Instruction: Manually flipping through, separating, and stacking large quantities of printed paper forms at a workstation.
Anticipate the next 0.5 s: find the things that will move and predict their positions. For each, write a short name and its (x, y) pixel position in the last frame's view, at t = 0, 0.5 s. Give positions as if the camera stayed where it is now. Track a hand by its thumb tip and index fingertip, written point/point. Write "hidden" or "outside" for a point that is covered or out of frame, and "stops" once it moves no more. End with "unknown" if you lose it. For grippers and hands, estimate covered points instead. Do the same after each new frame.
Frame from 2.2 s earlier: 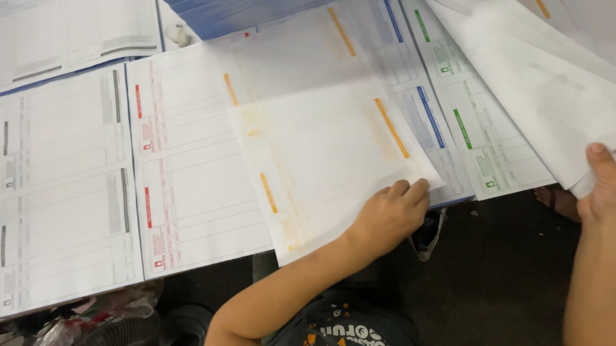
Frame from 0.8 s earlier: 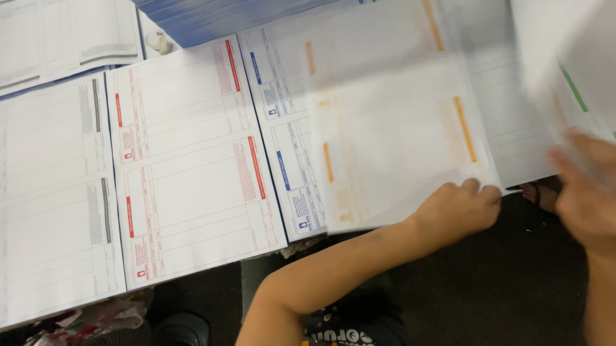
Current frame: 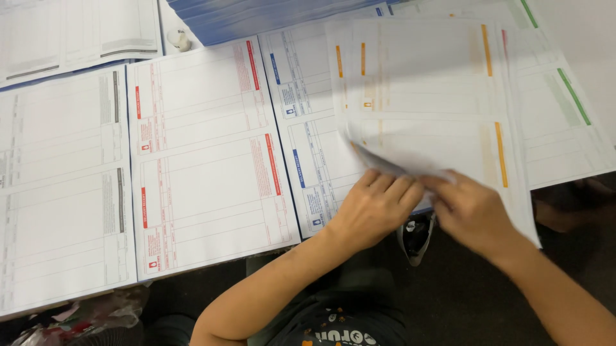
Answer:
thick bundle of collated forms: (433, 120) (458, 134)
left hand: (407, 201)/(412, 187) (472, 211)/(484, 190)
right hand: (435, 200)/(425, 179) (497, 235)/(498, 232)

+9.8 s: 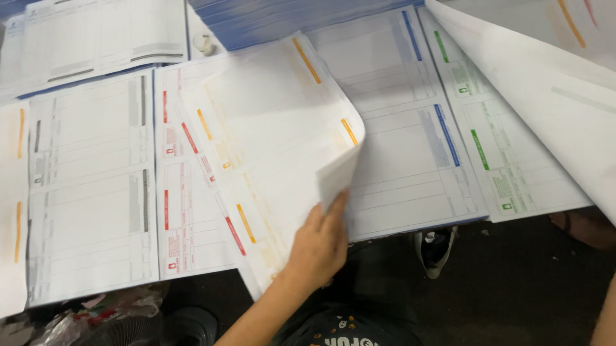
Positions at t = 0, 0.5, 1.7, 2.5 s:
thick bundle of collated forms: hidden (575, 92) hidden (549, 98)
thin set of orange and red forms: (274, 159) (356, 137) (439, 125) hidden
left hand: (335, 224)/(345, 193) (418, 223)/(415, 216) (484, 227)/(497, 216) (509, 231)/(523, 210)

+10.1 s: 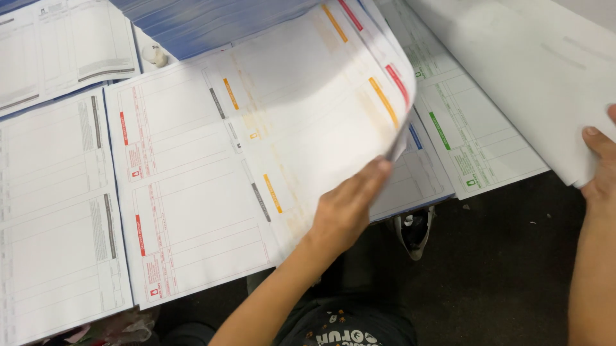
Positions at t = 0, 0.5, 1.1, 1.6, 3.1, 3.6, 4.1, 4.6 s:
thick bundle of collated forms: (539, 67) (559, 61) (442, 113) (460, 118) (337, 116) (289, 163) (214, 100) (215, 106)
thin set of orange, red and black forms: (308, 125) (407, 118) hidden hidden hidden hidden hidden hidden
left hand: (368, 181)/(371, 163) (480, 209)/(483, 205) (422, 209)/(422, 205) (472, 204)/(482, 180) (162, 146)/(161, 125) (209, 185)/(194, 150) (9, 221)/(12, 218) (19, 210)/outside

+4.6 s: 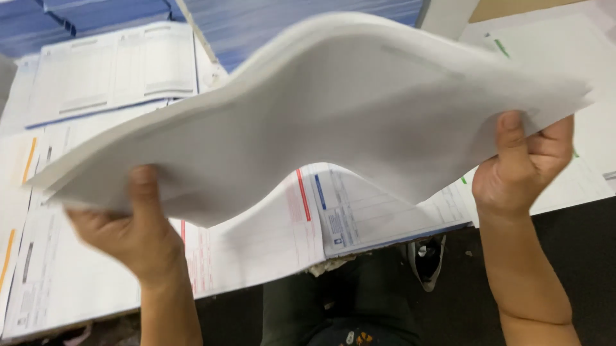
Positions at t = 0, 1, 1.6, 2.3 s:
thick bundle of collated forms: (318, 111) (310, 175) (284, 130) (300, 126)
left hand: (147, 174)/(119, 167) (225, 186)/(224, 169) (165, 185)/(153, 176) (158, 160)/(133, 148)
right hand: (495, 120)/(503, 102) (388, 146)/(388, 133) (459, 110)/(450, 100) (448, 102)/(451, 89)

